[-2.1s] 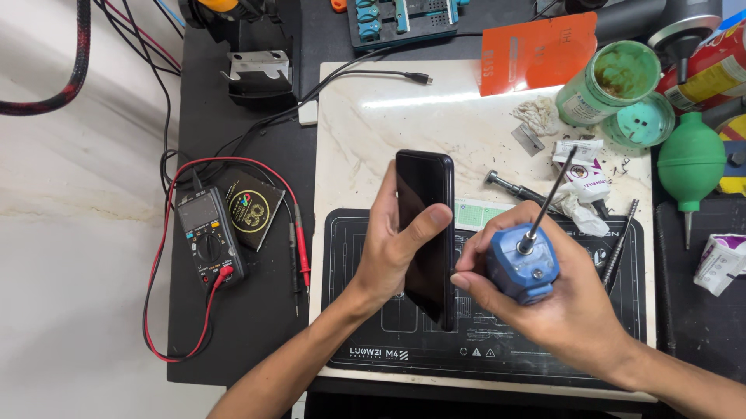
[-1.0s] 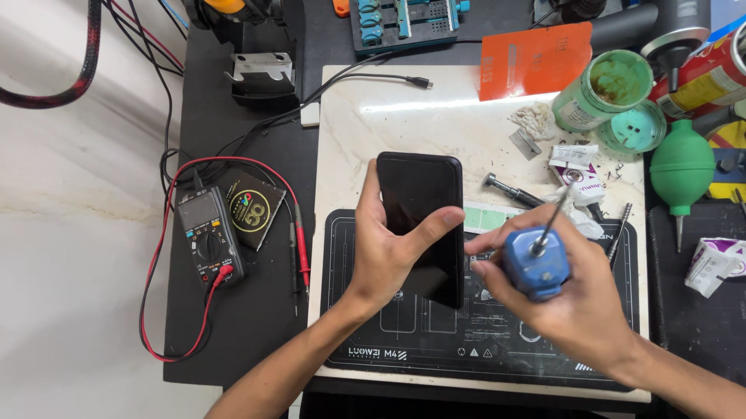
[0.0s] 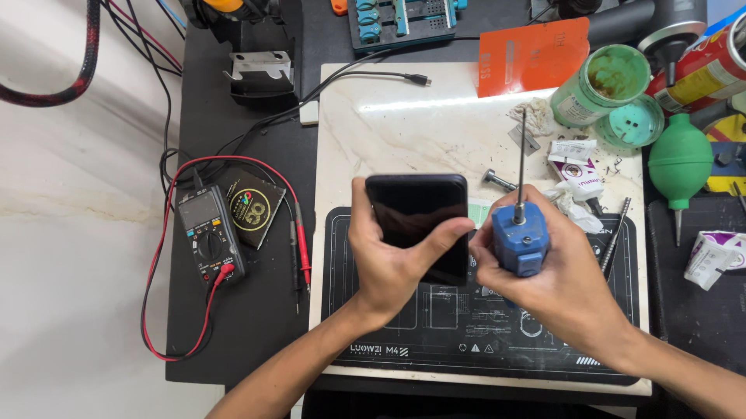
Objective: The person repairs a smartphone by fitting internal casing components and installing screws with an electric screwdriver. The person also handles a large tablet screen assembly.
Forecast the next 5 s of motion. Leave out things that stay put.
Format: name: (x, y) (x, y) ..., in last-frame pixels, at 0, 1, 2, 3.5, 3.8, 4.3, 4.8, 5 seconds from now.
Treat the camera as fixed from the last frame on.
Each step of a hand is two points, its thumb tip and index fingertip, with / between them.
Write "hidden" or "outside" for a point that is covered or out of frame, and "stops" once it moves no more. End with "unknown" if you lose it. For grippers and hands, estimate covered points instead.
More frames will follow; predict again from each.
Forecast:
black smartphone: (420, 226) (416, 227) (397, 206) (427, 245) (426, 244) (420, 237) (426, 241) (431, 247)
blue electric screwdriver: (520, 237) (552, 289) (564, 263) (530, 276) (532, 274) (534, 274) (521, 276) (517, 278)
left hand: (462, 225)/(412, 190) (442, 209)/(422, 160) (409, 181)/(389, 137) (429, 214)/(436, 176) (433, 212)/(433, 170) (455, 232)/(417, 173) (452, 220)/(432, 170) (446, 213)/(446, 177)
right hand: (474, 267)/(490, 233) (494, 305)/(513, 270) (509, 290)/(523, 258) (477, 300)/(486, 268) (474, 302)/(486, 271) (478, 299)/(491, 265) (472, 300)/(481, 266) (466, 302)/(476, 271)

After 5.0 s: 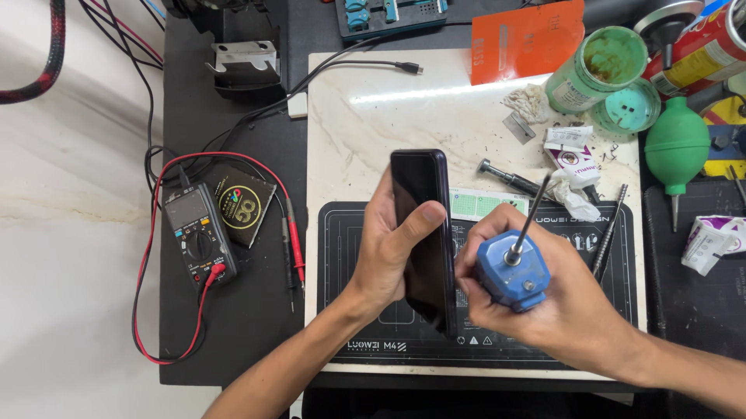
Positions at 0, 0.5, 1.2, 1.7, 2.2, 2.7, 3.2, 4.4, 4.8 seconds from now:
black smartphone: (424, 241) (420, 234) (411, 228) (426, 231) (425, 223) (454, 272) (461, 294) stops
blue electric screwdriver: (513, 270) (537, 252) (582, 238) (571, 257) (593, 264) (603, 264) (600, 242) (614, 253) (610, 258)
left hand: (439, 206)/(438, 169) (426, 194)/(438, 164) (398, 171)/(408, 200) (430, 195)/(445, 160) (433, 190)/(440, 153) (472, 254)/(489, 218) (485, 285)/(517, 243) (485, 294)/(511, 239) (483, 299)/(510, 236)
right hand: (461, 296)/(470, 265) (481, 275)/(495, 236) (543, 265)/(550, 232) (536, 280)/(545, 255) (556, 280)/(552, 252) (552, 260)/(556, 252) (548, 249)/(574, 230) (557, 258)/(564, 242) (554, 257)/(558, 244)

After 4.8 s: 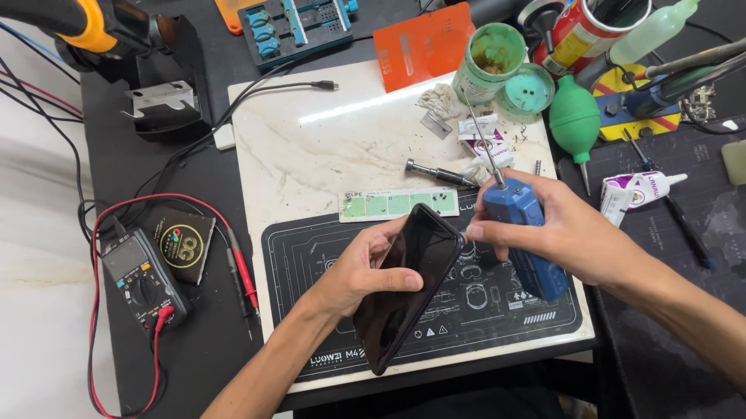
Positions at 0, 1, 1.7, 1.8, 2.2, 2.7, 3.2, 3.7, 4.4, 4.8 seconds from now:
black smartphone: (407, 286) (371, 221) (412, 237) (423, 251) (430, 265) (423, 268) (417, 273) (415, 273) (419, 273) (424, 276)
blue electric screwdriver: (520, 227) (527, 232) (533, 244) (546, 252) (571, 255) (531, 257) (512, 252) (507, 251) (530, 245) (529, 245)
left hand: (420, 286)/(441, 224) (370, 217)/(357, 161) (399, 247)/(391, 226) (397, 273)/(402, 244) (408, 278)/(416, 256) (430, 283)/(427, 269) (424, 276)/(433, 274) (432, 281)/(446, 266) (431, 284)/(446, 267) (434, 289)/(454, 262)
right hand: (473, 236)/(478, 224) (480, 239)/(488, 223) (485, 263)/(499, 227) (498, 264)/(510, 229) (518, 265)/(532, 237) (481, 278)/(495, 257) (466, 274)/(480, 251) (463, 271)/(476, 246) (485, 270)/(496, 241) (484, 276)/(497, 247)

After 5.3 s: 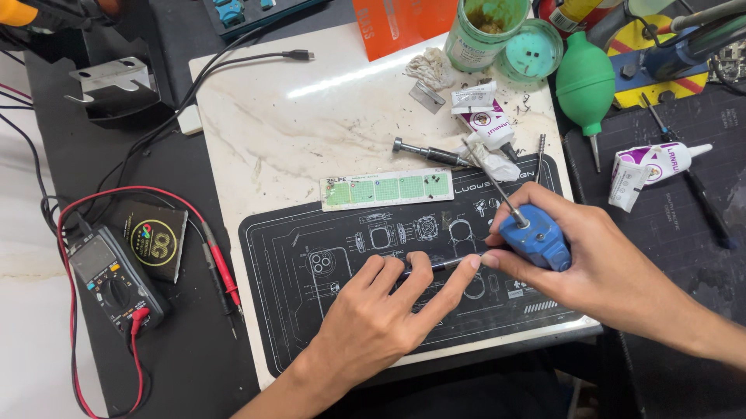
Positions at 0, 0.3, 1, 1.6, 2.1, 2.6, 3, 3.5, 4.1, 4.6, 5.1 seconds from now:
black smartphone: (420, 270) (423, 265) (426, 247) (400, 206) (333, 187) (334, 197) (343, 206) (348, 207) (352, 210) (351, 208) (346, 202)
blue electric screwdriver: (536, 237) (543, 234) (544, 225) (511, 229) (507, 243) (511, 225) (521, 221) (524, 229) (527, 238) (524, 249) (521, 258)
left hand: (424, 286)/(472, 256) (421, 281)/(442, 247) (399, 266)/(389, 238) (378, 201)/(382, 170) (331, 193)/(349, 157) (335, 215)/(347, 171) (343, 225)/(357, 176) (347, 220)/(364, 184) (352, 220)/(366, 187) (351, 217)/(364, 187) (348, 212)/(362, 184)
right hand: (485, 268)/(498, 238) (491, 259)/(503, 227) (494, 254)/(508, 220) (464, 217)/(482, 182) (496, 215)/(458, 192) (484, 260)/(473, 194) (504, 256)/(489, 181) (512, 264)/(492, 193) (517, 275)/(493, 200) (512, 285)/(491, 215) (511, 294)/(489, 225)

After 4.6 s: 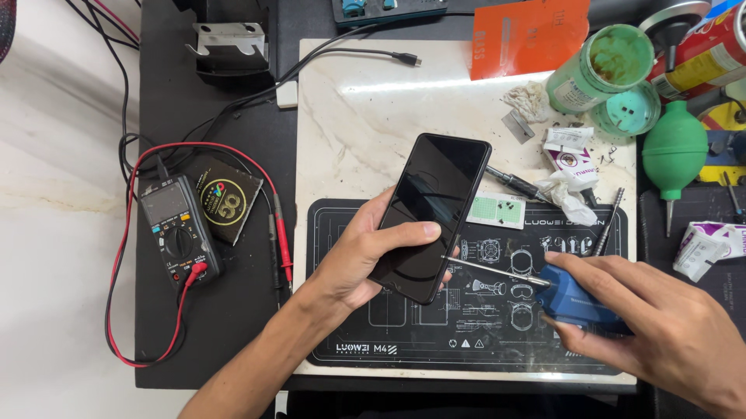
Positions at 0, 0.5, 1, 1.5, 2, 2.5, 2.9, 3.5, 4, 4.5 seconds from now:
black smartphone: (429, 218) (426, 212) (425, 206) (495, 225) (408, 290) (388, 302) stops
blue electric screwdriver: (585, 299) (578, 307) (561, 327) (717, 274) (638, 296) (606, 294) (600, 301) (602, 311) stops
left hand: (434, 227)/(442, 200) (432, 221)/(442, 196) (434, 218)/(442, 193) (439, 248)/(446, 167) (440, 281)/(455, 265) (437, 303)/(440, 296) (433, 306)/(447, 282) (434, 306)/(447, 285) (436, 305)/(446, 287) (434, 306)/(447, 292)
right hand: (562, 332)/(557, 257) (558, 341)/(551, 266) (547, 358)/(533, 285) (701, 282)/(692, 220) (616, 330)/(601, 251) (592, 325)/(572, 252) (591, 335)/(567, 261) (597, 346)/(569, 272) (593, 342)/(568, 272) (590, 344)/(567, 276)

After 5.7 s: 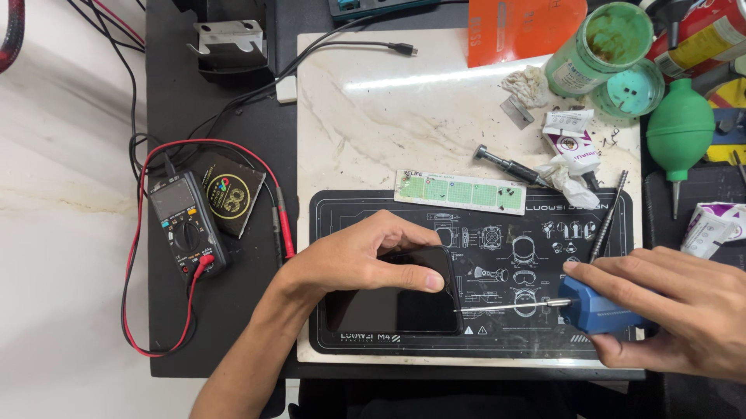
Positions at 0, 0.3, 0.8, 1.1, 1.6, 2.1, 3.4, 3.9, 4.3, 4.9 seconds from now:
black smartphone: (392, 291) (391, 291) (393, 283) (411, 278) (408, 280) stops
blue electric screwdriver: (604, 304) (604, 308) (601, 311) (630, 277) (606, 278) (597, 275) (584, 275) (578, 281) (577, 283) (577, 288)
left hand: (434, 289)/(448, 269) (437, 285)/(444, 248) (438, 273)/(435, 271) (425, 211)/(444, 207) (438, 239)/(437, 229) (439, 248)/(444, 237) (436, 233)/(442, 217) (437, 226)/(441, 213) (438, 222)/(441, 211) (436, 218)/(440, 208)
right hand: (598, 336)/(571, 270) (599, 338)/(569, 271) (597, 338)/(568, 275) (593, 308)/(598, 237) (574, 300)/(581, 235) (569, 304)/(574, 235) (556, 308)/(562, 240) (557, 309)/(558, 243) (554, 313)/(555, 248) (554, 316)/(553, 253)

